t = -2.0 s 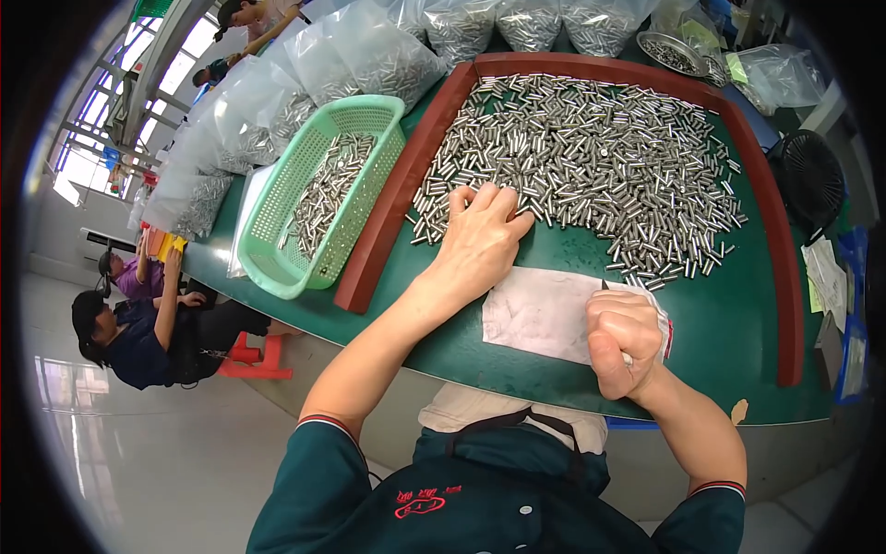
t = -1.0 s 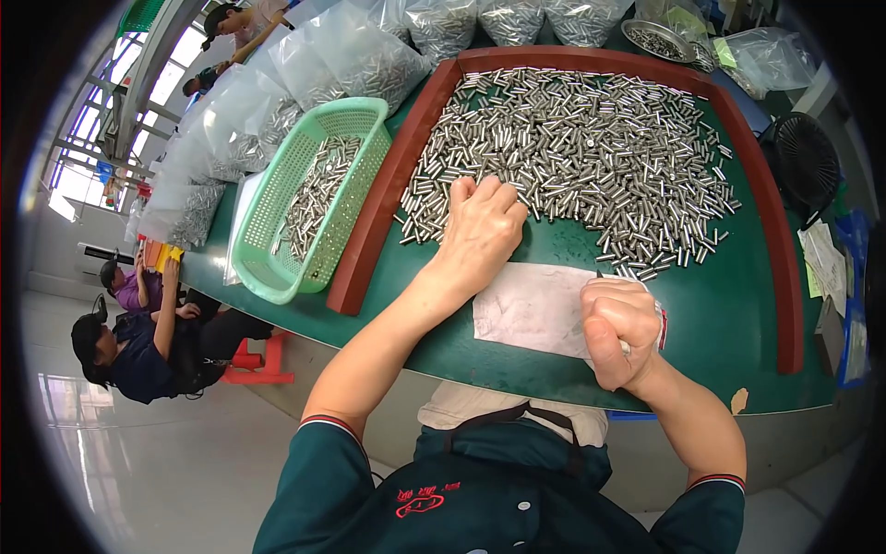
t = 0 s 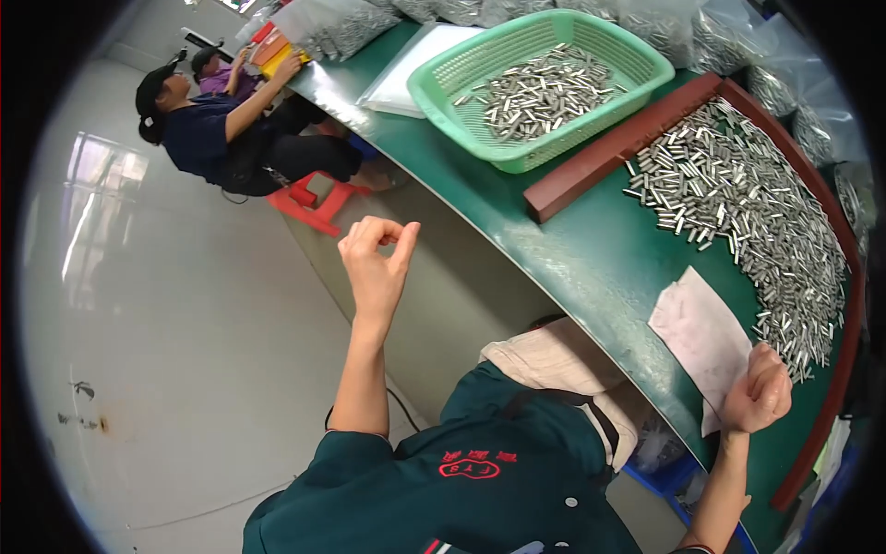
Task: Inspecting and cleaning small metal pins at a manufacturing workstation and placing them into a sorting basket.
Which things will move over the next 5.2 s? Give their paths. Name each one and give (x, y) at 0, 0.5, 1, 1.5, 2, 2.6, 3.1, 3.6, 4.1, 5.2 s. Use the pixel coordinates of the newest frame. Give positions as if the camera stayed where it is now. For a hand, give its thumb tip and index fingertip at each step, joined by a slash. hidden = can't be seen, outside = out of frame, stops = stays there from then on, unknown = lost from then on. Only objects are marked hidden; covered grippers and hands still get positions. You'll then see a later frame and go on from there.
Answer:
small metal scraping blade: hidden hidden (768, 393) (750, 413) (752, 410) (751, 406) (759, 412) hidden hidden hidden
left hand: (405, 229)/(400, 233) (703, 305)/(712, 303) (742, 353)/(749, 349) (743, 373)/(759, 376) (733, 273)/(743, 272) (748, 349)/(752, 345) (755, 344)/(754, 340) (764, 346)/(765, 344) (828, 166)/(823, 158) (783, 364)/(796, 353)
right hand: (773, 376)/(752, 398) (848, 370)/(822, 388) (810, 406)/(779, 433) (767, 440)/(736, 460) (766, 431)/(735, 454) (776, 434)/(745, 454) (751, 449)/(736, 465) (814, 373)/(809, 398) (777, 373)/(782, 401) (835, 389)/(823, 407)

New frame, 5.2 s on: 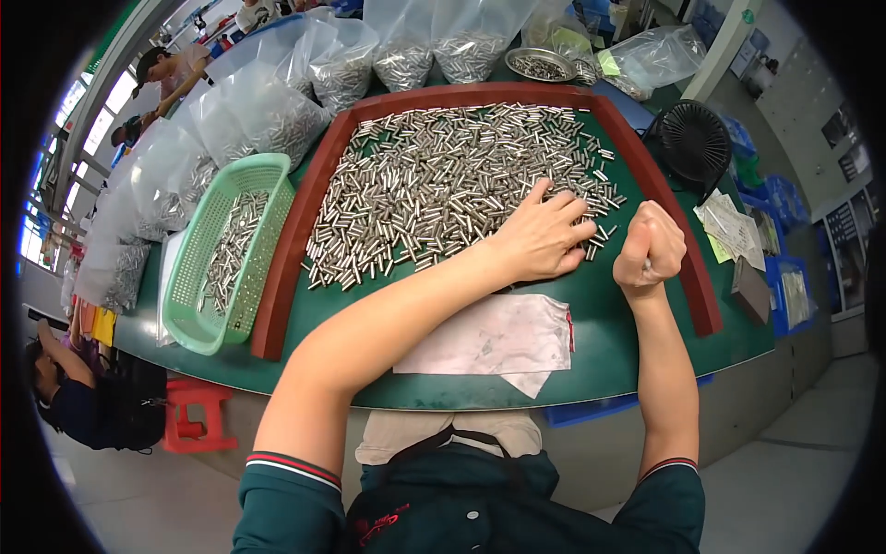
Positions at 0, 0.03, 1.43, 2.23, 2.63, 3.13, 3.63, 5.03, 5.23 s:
small metal pin: hidden hidden hidden (445, 283) (476, 309) (473, 310) (473, 310) (452, 284) (451, 284)
left hand: (575, 253)/(579, 231) (569, 243)/(572, 223) (442, 256)/(427, 201) (436, 289)/(429, 288) (459, 314)/(456, 311) (459, 314)/(454, 313) (459, 314)/(457, 311) (442, 281)/(452, 277) (440, 277)/(453, 278)
right hand: (631, 218)/(639, 243) (632, 219)/(639, 245) (526, 275)/(540, 317) unknown

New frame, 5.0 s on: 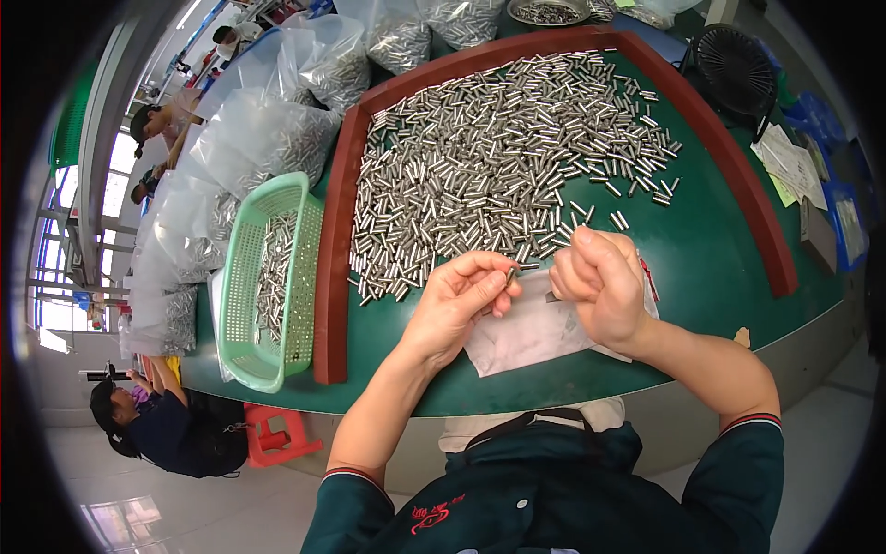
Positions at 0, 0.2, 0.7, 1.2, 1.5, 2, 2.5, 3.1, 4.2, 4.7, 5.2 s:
small metal scraping blade: (551, 296) (550, 297) (552, 296) (549, 297) (549, 290) hidden hidden (553, 293) (557, 279) stops
small metal pin: (509, 276) (508, 276) (475, 277) hidden hidden hidden hidden hidden hidden hidden hidden
small metal pin: hidden hidden hidden hidden hidden hidden hidden hidden (522, 268) (536, 288) (536, 287)
left hand: (498, 275)/(508, 268) (495, 270)/(510, 268) (480, 251)/(486, 268) (521, 253)/(530, 239) (499, 210)/(495, 206) (523, 29)/(518, 34) (521, 44)/(513, 44) (511, 268)/(508, 263) (508, 278)/(508, 273) (522, 296)/(521, 291) (522, 294)/(521, 290)
right hand: (578, 233)/(601, 284) (577, 233)/(600, 284) (581, 231)/(602, 282) (581, 235)/(605, 288) (569, 250)/(593, 298) (549, 304)/(575, 332) (548, 309)/(575, 333) (584, 237)/(606, 288) (587, 220)/(609, 273) unknown

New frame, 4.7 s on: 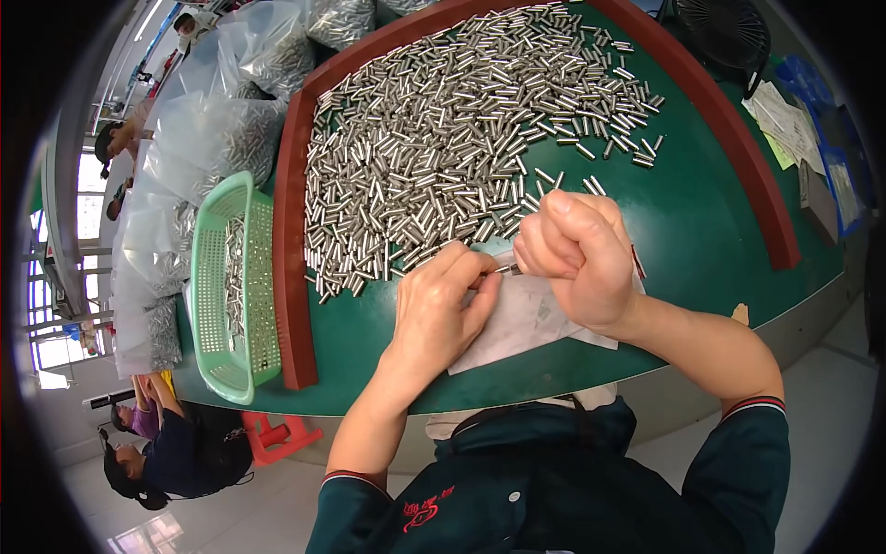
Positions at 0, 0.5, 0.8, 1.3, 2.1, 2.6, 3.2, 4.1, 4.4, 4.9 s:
small metal pin: (503, 270) (503, 269) (503, 270) (504, 271) (501, 261) (454, 243) hidden hidden hidden hidden
left hand: (488, 280)/(485, 275) (487, 278)/(486, 274) (488, 279)/(486, 274) (489, 280)/(490, 275) (483, 271)/(479, 266) (438, 238)/(463, 232) (474, 256)/(460, 247) (498, 288)/(489, 278) (491, 281)/(490, 274) (489, 281)/(490, 276)

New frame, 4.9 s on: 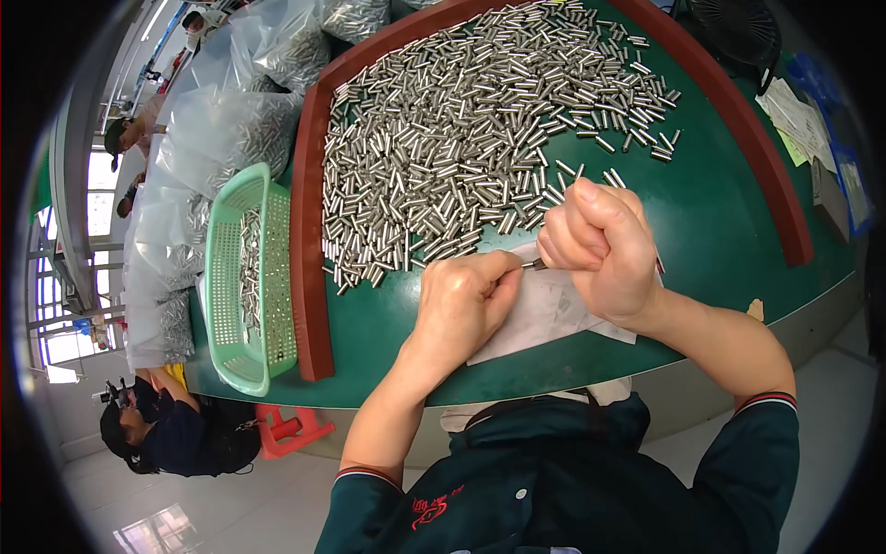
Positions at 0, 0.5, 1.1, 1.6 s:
small metal pin: (527, 265) (527, 264) (484, 236) (484, 240)
left hand: (510, 273)/(512, 268) (510, 271)/(507, 272) (467, 241)/(478, 226) (468, 239)/(478, 229)

